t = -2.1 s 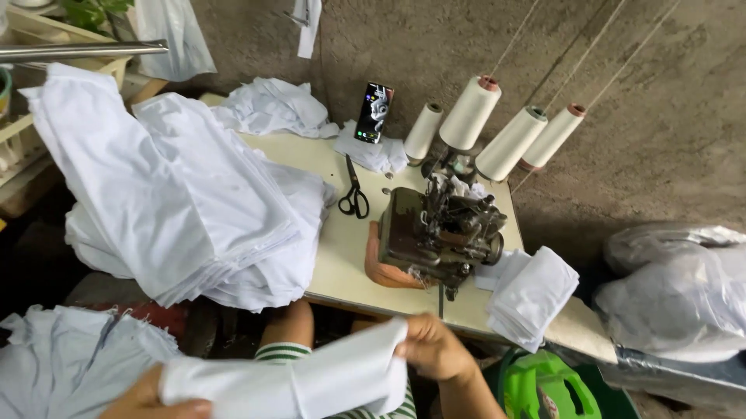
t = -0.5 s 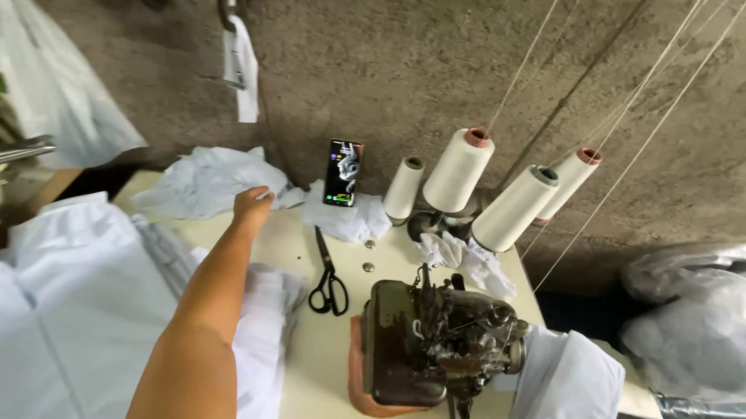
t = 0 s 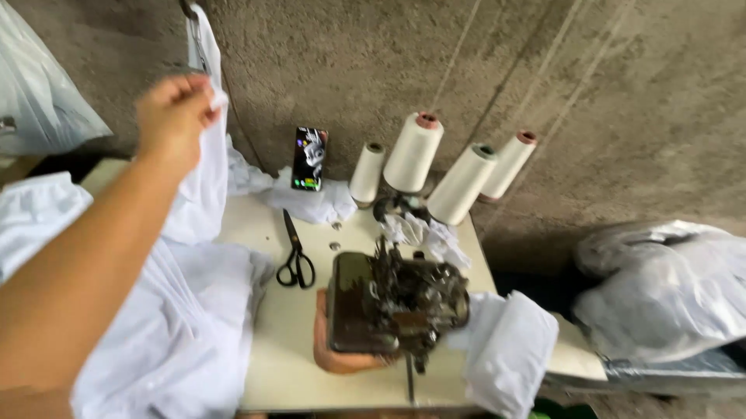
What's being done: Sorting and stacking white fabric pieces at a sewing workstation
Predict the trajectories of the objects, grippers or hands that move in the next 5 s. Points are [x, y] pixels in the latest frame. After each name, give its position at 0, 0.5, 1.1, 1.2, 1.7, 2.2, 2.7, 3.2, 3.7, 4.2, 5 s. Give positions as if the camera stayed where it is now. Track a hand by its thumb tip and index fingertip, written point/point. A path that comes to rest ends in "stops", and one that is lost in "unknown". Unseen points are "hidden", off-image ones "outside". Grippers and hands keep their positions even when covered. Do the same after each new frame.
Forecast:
white fabric pants: [200, 180] outside outside outside outside outside outside outside outside outside outside
left hand: [213, 92]/[209, 85] [158, 141]/[83, 147] outside outside outside outside outside outside outside/[342, 405] outside/[253, 413] [394, 320]/[396, 320]
right hand: outside/[334, 391] [330, 408]/[343, 379] outside outside outside outside outside outside outside outside outside

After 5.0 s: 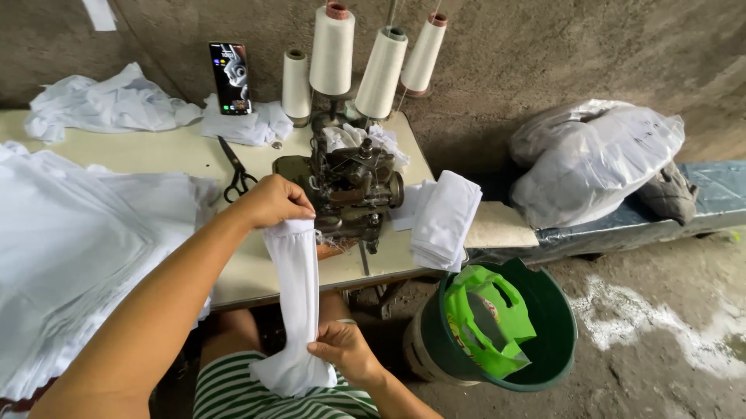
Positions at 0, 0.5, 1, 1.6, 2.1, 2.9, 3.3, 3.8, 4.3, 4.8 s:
white fabric pants: [297, 303] [300, 301] [313, 304] [317, 295] [301, 297] [306, 267] [301, 257] [304, 242] [309, 256] [305, 252]
left hand: [312, 215]/[314, 215] [320, 216]/[312, 211] [321, 237]/[321, 214] [326, 233]/[325, 219] [325, 239]/[325, 217] [319, 238]/[310, 205] [321, 234]/[299, 179] [313, 302]/[300, 291] [303, 310]/[303, 305] [351, 321]/[352, 310]
right hand: [308, 345]/[309, 344] [314, 344]/[323, 341] [338, 341]/[336, 340] [339, 333]/[341, 331] [323, 307]/[325, 309] [323, 258]/[329, 262] [331, 259]/[332, 267] [337, 309]/[331, 303] [365, 311]/[374, 320] [362, 318]/[360, 323]

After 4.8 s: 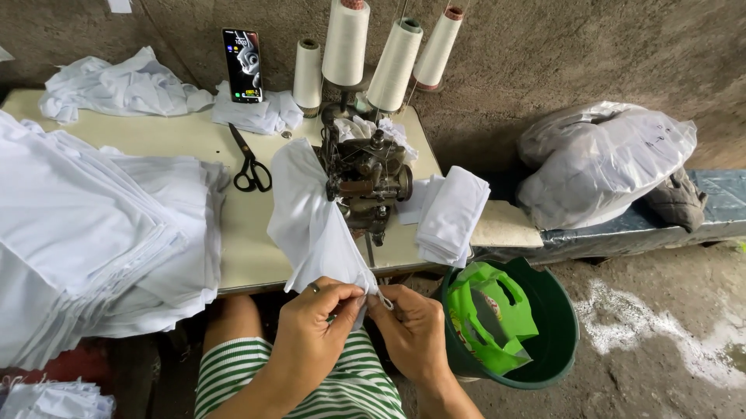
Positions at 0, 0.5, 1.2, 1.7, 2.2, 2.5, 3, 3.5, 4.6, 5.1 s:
white fabric pants: [317, 233] [319, 238] [311, 228] [309, 238] [305, 227] [300, 206] [302, 208] [299, 187] [318, 303] [316, 309]
left hand: [360, 301]/[362, 290] [338, 273]/[378, 285] [329, 213]/[331, 201] [334, 221]/[335, 203] [334, 226]/[333, 206] [324, 206]/[324, 201] [302, 159]/[295, 154] [284, 133]/[275, 131] [313, 318]/[305, 312] [222, 380]/[205, 377]
right hand: [371, 299]/[368, 304] [375, 284]/[384, 279] [337, 320]/[338, 323] [335, 311]/[338, 309] [326, 286]/[330, 279] [332, 271]/[347, 265] [331, 241]/[333, 237] [334, 225]/[326, 214] [348, 226]/[350, 231] [378, 237]/[380, 240]

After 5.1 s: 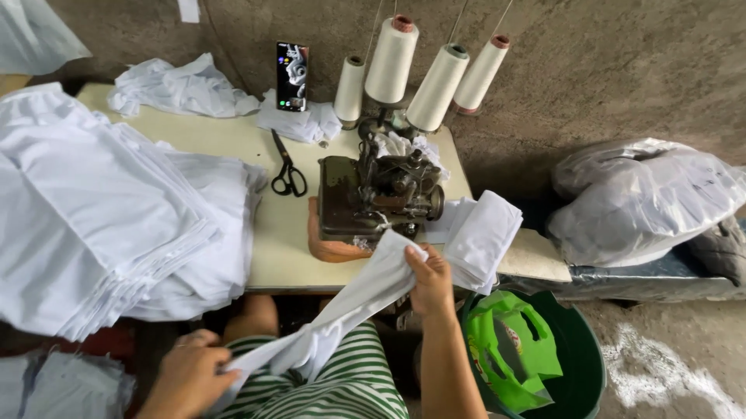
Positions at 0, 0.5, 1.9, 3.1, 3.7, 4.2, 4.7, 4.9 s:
white fabric pants: [338, 317] [305, 413] outside [6, 209] hidden hidden hidden hidden
right hand: [407, 252]/[409, 255] [393, 384]/[381, 359] [93, 100]/[85, 74] [219, 222]/[209, 219] [226, 219]/[207, 221] [222, 219]/[196, 221] [216, 226]/[220, 229] [211, 230]/[213, 231]

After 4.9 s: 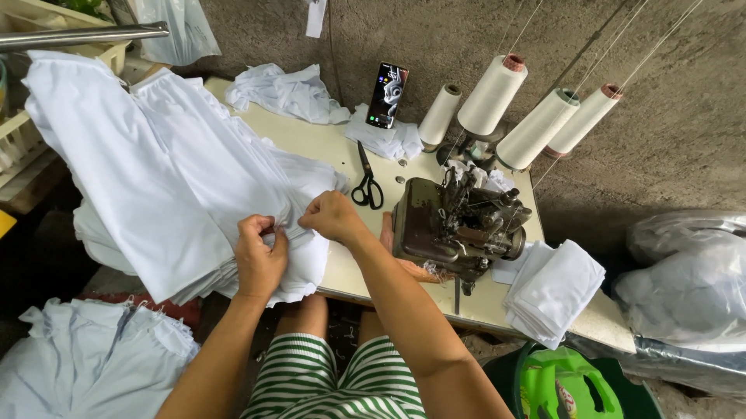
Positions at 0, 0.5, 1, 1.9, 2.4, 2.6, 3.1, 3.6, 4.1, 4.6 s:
left hand: [280, 226]/[265, 220] [280, 224]/[279, 221] [292, 233]/[286, 222] [282, 229]/[278, 227] [279, 224]/[275, 224] [281, 227]/[277, 225] [281, 230]/[276, 227] [279, 230]/[275, 228] [288, 232]/[281, 227] [295, 243]/[283, 225]
right hand: [305, 225]/[306, 226] [287, 213]/[294, 215] [323, 215]/[307, 215] [305, 212]/[304, 215] [307, 228]/[310, 231] [303, 225]/[305, 228] [305, 230]/[309, 233] [304, 228]/[310, 232] [292, 221]/[297, 225] [303, 226]/[310, 230]

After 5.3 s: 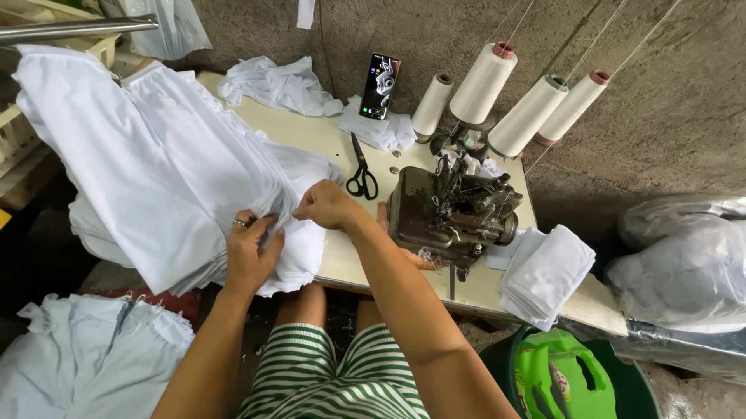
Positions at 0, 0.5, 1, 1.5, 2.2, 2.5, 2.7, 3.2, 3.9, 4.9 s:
stack of white fabric pants: [155, 175] [155, 175] [155, 175] [156, 174] [162, 146] [184, 131] [195, 124] [260, 81] [263, 206] outside
left hand: [281, 229]/[277, 223] [279, 223]/[275, 220] [270, 221]/[268, 223] [273, 222]/[268, 221] [106, 188]/[93, 169] unknown
right hand: [302, 215]/[304, 218] [295, 220]/[299, 221] [290, 206]/[295, 205] [286, 211]/[279, 186] [281, 121]/[266, 121] unknown

